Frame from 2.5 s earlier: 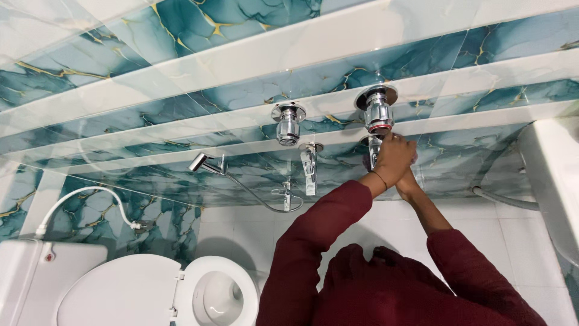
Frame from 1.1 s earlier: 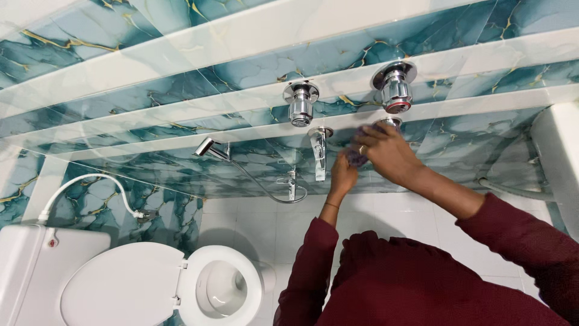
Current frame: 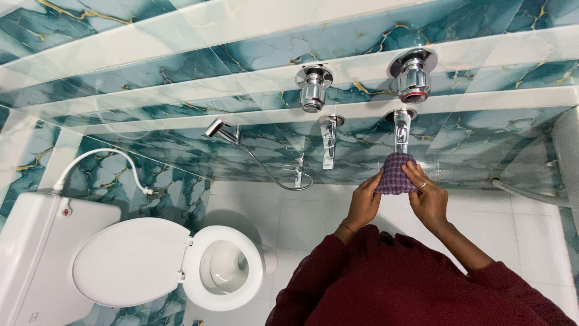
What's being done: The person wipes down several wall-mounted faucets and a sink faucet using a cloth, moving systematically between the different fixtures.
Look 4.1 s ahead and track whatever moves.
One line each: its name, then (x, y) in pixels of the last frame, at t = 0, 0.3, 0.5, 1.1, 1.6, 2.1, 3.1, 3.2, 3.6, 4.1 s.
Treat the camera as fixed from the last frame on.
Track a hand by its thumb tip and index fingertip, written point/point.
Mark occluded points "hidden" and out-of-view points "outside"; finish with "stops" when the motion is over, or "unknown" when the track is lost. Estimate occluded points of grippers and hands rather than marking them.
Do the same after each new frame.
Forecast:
purple checked cloth: (396, 176) (372, 188) (326, 140) (323, 165) (327, 161) (329, 158) (396, 159) (399, 148) (403, 125) (407, 130)
left hand: (378, 190)/(380, 166) (354, 197)/(360, 181) (311, 157)/(310, 134) (306, 178)/(311, 157) (310, 167)/(316, 149) (308, 163)/(314, 144) (383, 175)/(390, 145) (380, 162)/(384, 129) (383, 134)/(395, 105) (395, 141)/(408, 119)
right hand: (415, 188)/(406, 166) (394, 200)/(380, 179) (354, 151)/(332, 131) (345, 177)/(326, 160) (347, 170)/(332, 150) (346, 165)/(335, 148) (407, 160)/(395, 144) (414, 149)/(396, 137) (414, 143)/(414, 113) (413, 140)/(420, 118)

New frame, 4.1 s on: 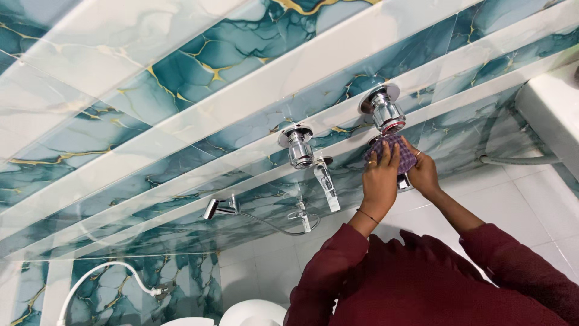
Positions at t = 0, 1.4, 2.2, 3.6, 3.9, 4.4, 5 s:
purple checked cloth: (396, 153) (407, 140) (386, 144) (397, 189) (406, 176) (406, 180) (359, 158)
left hand: (390, 168)/(395, 145) (394, 141)/(393, 140) (372, 169)/(371, 153) (386, 210)/(387, 205) (394, 202)/(396, 180) (389, 195)/(402, 183) (330, 175)/(344, 170)
right hand: (404, 159)/(403, 138) (409, 146)/(408, 140) (406, 135)/(408, 126) (408, 196)/(395, 181) (409, 175)/(411, 153) (412, 189)/(407, 186) (387, 166)/(386, 131)

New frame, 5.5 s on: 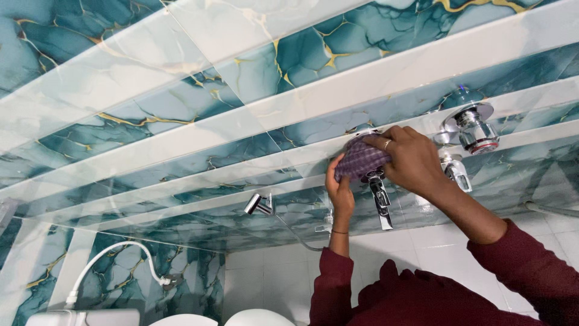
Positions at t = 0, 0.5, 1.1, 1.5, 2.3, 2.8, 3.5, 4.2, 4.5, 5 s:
purple checked cloth: (363, 158) (372, 155) (376, 154) (371, 161) (369, 192) (376, 201) (379, 214) (379, 183) stops
left hand: (352, 174)/(345, 155) (346, 168)/(351, 148) (381, 170)/(405, 167) (363, 178)/(355, 162) (356, 208)/(353, 193) (357, 224)/(363, 202) (360, 226)/(364, 199) (352, 194)/(359, 173) (363, 182)/(369, 167) (410, 186)/(409, 190)
right hand: (390, 156)/(370, 135) (389, 160)/(382, 146) (375, 191)/(373, 181) (383, 180)/(375, 135) (390, 197)/(375, 181) (401, 208)/(381, 192) (389, 218)/(382, 201) (396, 190)/(390, 169) (393, 183)/(389, 167) (387, 206)/(385, 203)

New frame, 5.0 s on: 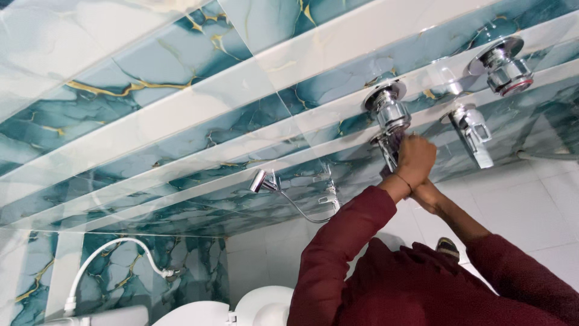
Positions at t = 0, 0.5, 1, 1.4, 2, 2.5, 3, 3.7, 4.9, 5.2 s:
purple checked cloth: (393, 152) (406, 154) (382, 138) (381, 174) (407, 204) (405, 188) (383, 184) (398, 192) (482, 151) (485, 164)
left hand: (427, 152)/(425, 156) (373, 173)/(385, 152) (379, 172)/(382, 167) (399, 204)/(406, 202) (392, 220)/(387, 196) (389, 199)/(404, 173) (369, 193)/(377, 168) (380, 198)/(385, 179) (465, 174)/(470, 151) (472, 183)/(479, 156)
right hand: (400, 175)/(396, 173) (428, 170)/(418, 146) (377, 172)/(379, 162) (390, 207)/(391, 200) (426, 220)/(413, 207) (416, 208)/(409, 179) (401, 190)/(393, 173) (418, 200)/(410, 181) (499, 170)/(487, 141) (499, 179)/(488, 152)

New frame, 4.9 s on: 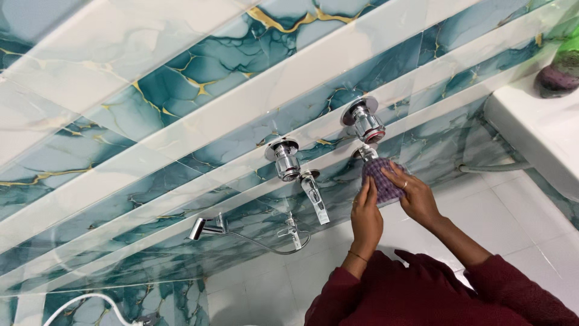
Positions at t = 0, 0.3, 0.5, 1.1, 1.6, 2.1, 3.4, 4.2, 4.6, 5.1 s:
purple checked cloth: (384, 178) (392, 188) (391, 178) (405, 195) (372, 146) (421, 213) (401, 227) (397, 179) (393, 178) (398, 208)
left hand: (373, 201)/(371, 180) (382, 208)/(381, 183) (377, 188)/(369, 164) (385, 212)/(386, 182) (399, 151)/(396, 145) (409, 211)/(410, 206) (382, 229)/(387, 208) (395, 193)/(408, 182) (379, 190)/(378, 173) (379, 224)/(380, 200)
right hand: (404, 193)/(384, 169) (411, 198)/(394, 176) (404, 175)/(384, 157) (416, 202)/(402, 180) (391, 168)/(386, 162) (422, 216)/(414, 210) (415, 220)/(399, 207) (412, 191)/(402, 170) (412, 177)/(393, 160) (422, 220)/(407, 194)

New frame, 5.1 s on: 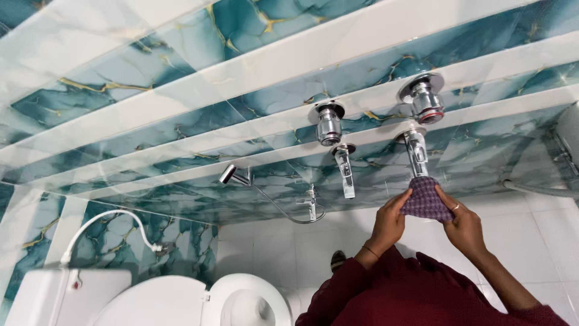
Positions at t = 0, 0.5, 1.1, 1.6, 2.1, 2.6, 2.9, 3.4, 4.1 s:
purple checked cloth: (425, 200) (335, 163) (324, 162) (320, 135) (318, 122) (340, 140) (328, 110) (323, 117) (340, 123)
left hand: (400, 211)/(409, 188) (326, 171)/(322, 149) (311, 178)/(307, 154) (311, 159)/(305, 123) (305, 137)/(310, 109) (374, 137)/(380, 135) (321, 125)/(332, 99) (308, 132)/(316, 109) (322, 141)/(337, 120)
right hand: (445, 219)/(438, 189) (353, 172)/(336, 151) (345, 170)/(322, 157) (339, 149)/(318, 127) (341, 128)/(322, 109) (350, 157)/(355, 143) (363, 121)/(357, 105) (346, 119)/(336, 103) (364, 125)/(350, 108)

